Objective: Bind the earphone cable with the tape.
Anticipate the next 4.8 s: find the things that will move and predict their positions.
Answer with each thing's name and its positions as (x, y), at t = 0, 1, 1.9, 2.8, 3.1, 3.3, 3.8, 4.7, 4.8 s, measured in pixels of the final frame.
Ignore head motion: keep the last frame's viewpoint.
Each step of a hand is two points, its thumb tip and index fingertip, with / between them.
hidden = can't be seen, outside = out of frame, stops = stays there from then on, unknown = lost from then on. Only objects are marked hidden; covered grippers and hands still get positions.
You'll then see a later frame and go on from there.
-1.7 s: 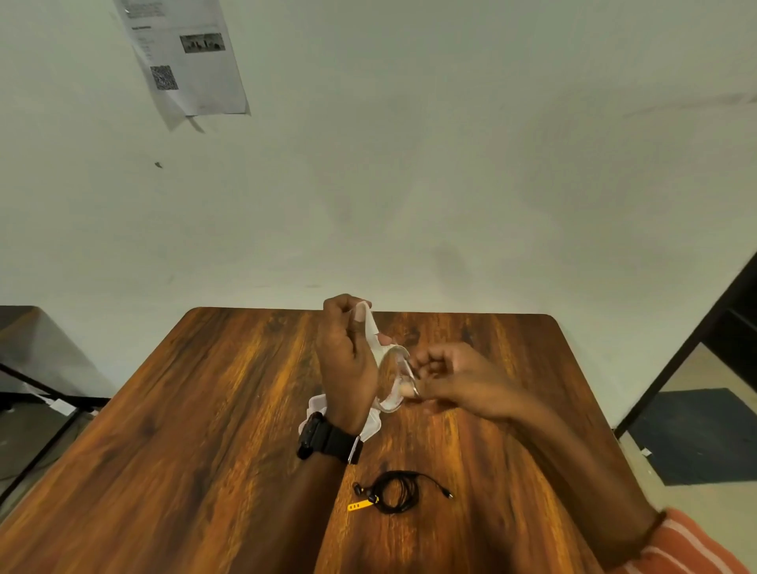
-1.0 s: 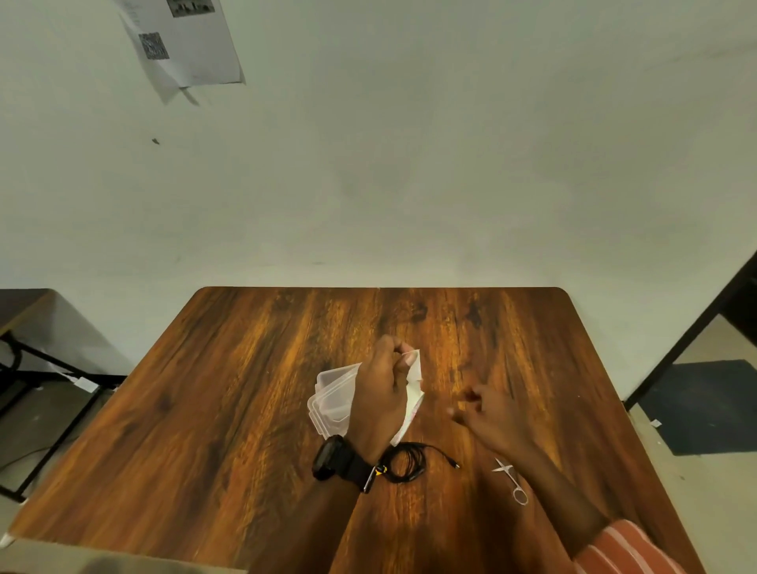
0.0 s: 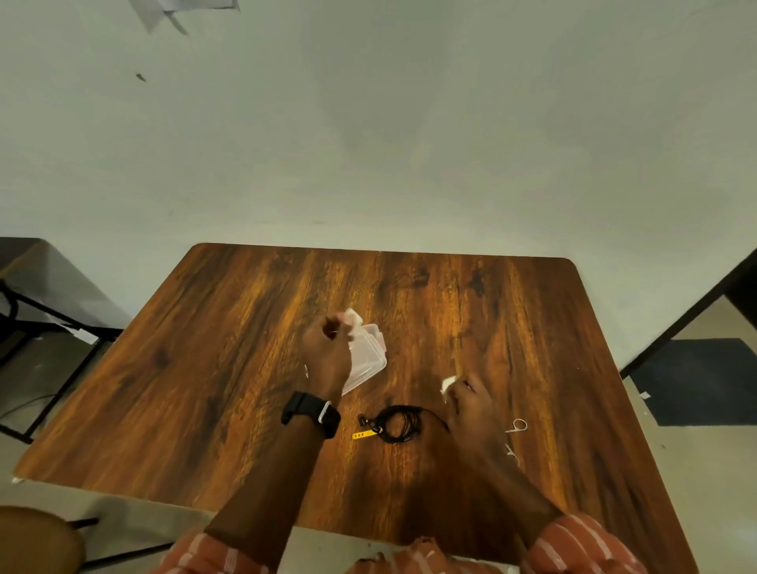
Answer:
white tape roll: (453, 388) hidden (491, 419) stops
piece of white tape: (352, 318) (420, 381) (422, 414) (446, 365) (437, 362) (447, 353) (453, 349) (425, 368) (424, 370)
coiled black earphone cable: (397, 424) (397, 424) (408, 418) (417, 375) (415, 382) (420, 373) (423, 370) (422, 377) (421, 379)
left hand: (346, 315)/(347, 319) (421, 379)/(422, 375) (406, 407)/(405, 395) (411, 349)/(418, 370) (406, 347)/(424, 363) (408, 351)/(420, 362) (428, 336)/(416, 365) (417, 332)/(444, 338) (414, 334)/(442, 342)
right hand: (440, 400)/(447, 392) (427, 383)/(424, 381) (424, 416)/(420, 418) (450, 366)/(427, 359) (441, 363)/(417, 357) (451, 355)/(428, 348) (448, 350)/(446, 355) (447, 337)/(418, 347) (438, 342)/(417, 355)

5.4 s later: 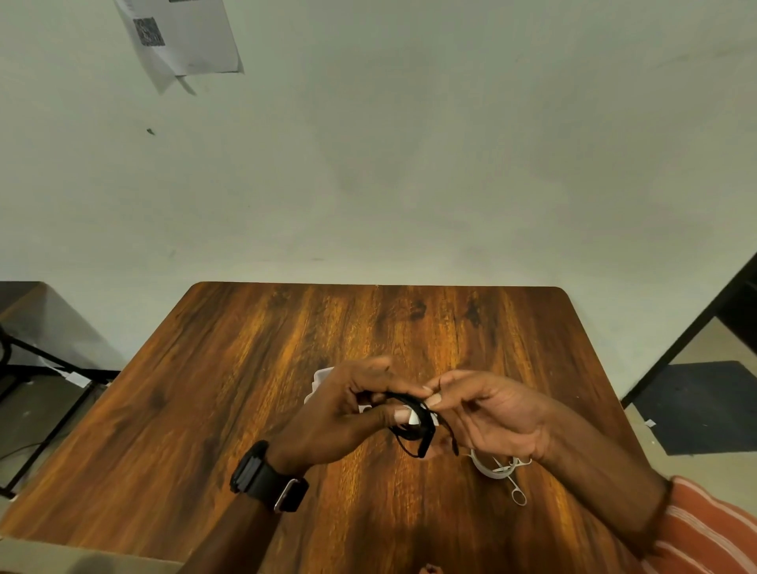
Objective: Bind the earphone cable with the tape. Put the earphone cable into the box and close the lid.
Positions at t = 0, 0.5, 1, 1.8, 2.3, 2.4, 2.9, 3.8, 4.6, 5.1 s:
piece of white tape: (420, 418) (420, 429) (402, 425) (401, 397) (386, 336) (365, 341) (341, 380) (404, 410) stops
coiled black earphone cable: (413, 426) (403, 440) (385, 430) (395, 412) (377, 347) (358, 353) (337, 392) (400, 417) stops
clear plastic lid: (316, 394) (316, 394) (316, 394) (340, 391) (322, 408) (300, 422) (264, 448) (347, 391) (402, 411) (402, 414)
clear plastic box with red latches: (324, 378) (324, 378) (324, 378) (324, 378) (324, 378) (324, 378) (324, 378) (326, 368) (400, 410) (402, 418)
left hand: (415, 401)/(431, 384) (411, 420)/(421, 407) (399, 428)/(402, 402) (369, 411)/(360, 405) (312, 449)/(310, 430) (286, 451)/(285, 435) (252, 426)/(236, 421) (315, 388)/(313, 399) (363, 415)/(369, 424) (447, 450)/(448, 438)
right hand: (424, 406)/(405, 413) (423, 436)/(411, 428) (406, 421)/(401, 418) (400, 401)/(397, 395) (383, 341)/(383, 334) (367, 346)/(367, 339) (345, 370)/(349, 372) (378, 383)/(381, 388) (435, 415)/(439, 411) (517, 461)/(525, 454)

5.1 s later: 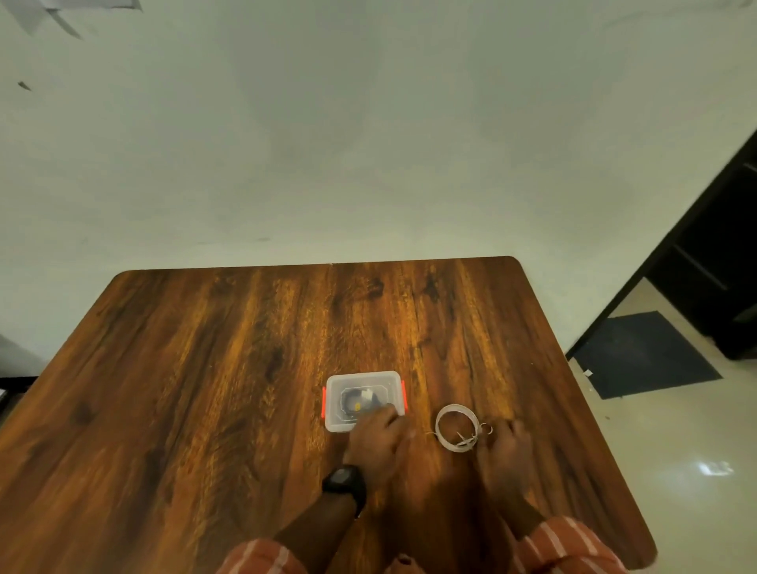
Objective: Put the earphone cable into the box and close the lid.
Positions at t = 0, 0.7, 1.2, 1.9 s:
white tape roll: (457, 427) (393, 409) (344, 399) (344, 401)
small metal scissors: (475, 437) (475, 460) (476, 472) (376, 407)
left hand: (411, 435)/(412, 421) (388, 440)/(391, 425) (347, 419)/(346, 401) (335, 421)/(340, 410)
right hand: (479, 434)/(486, 426) (485, 461)/(479, 437) (466, 466)/(471, 468) (386, 404)/(385, 407)

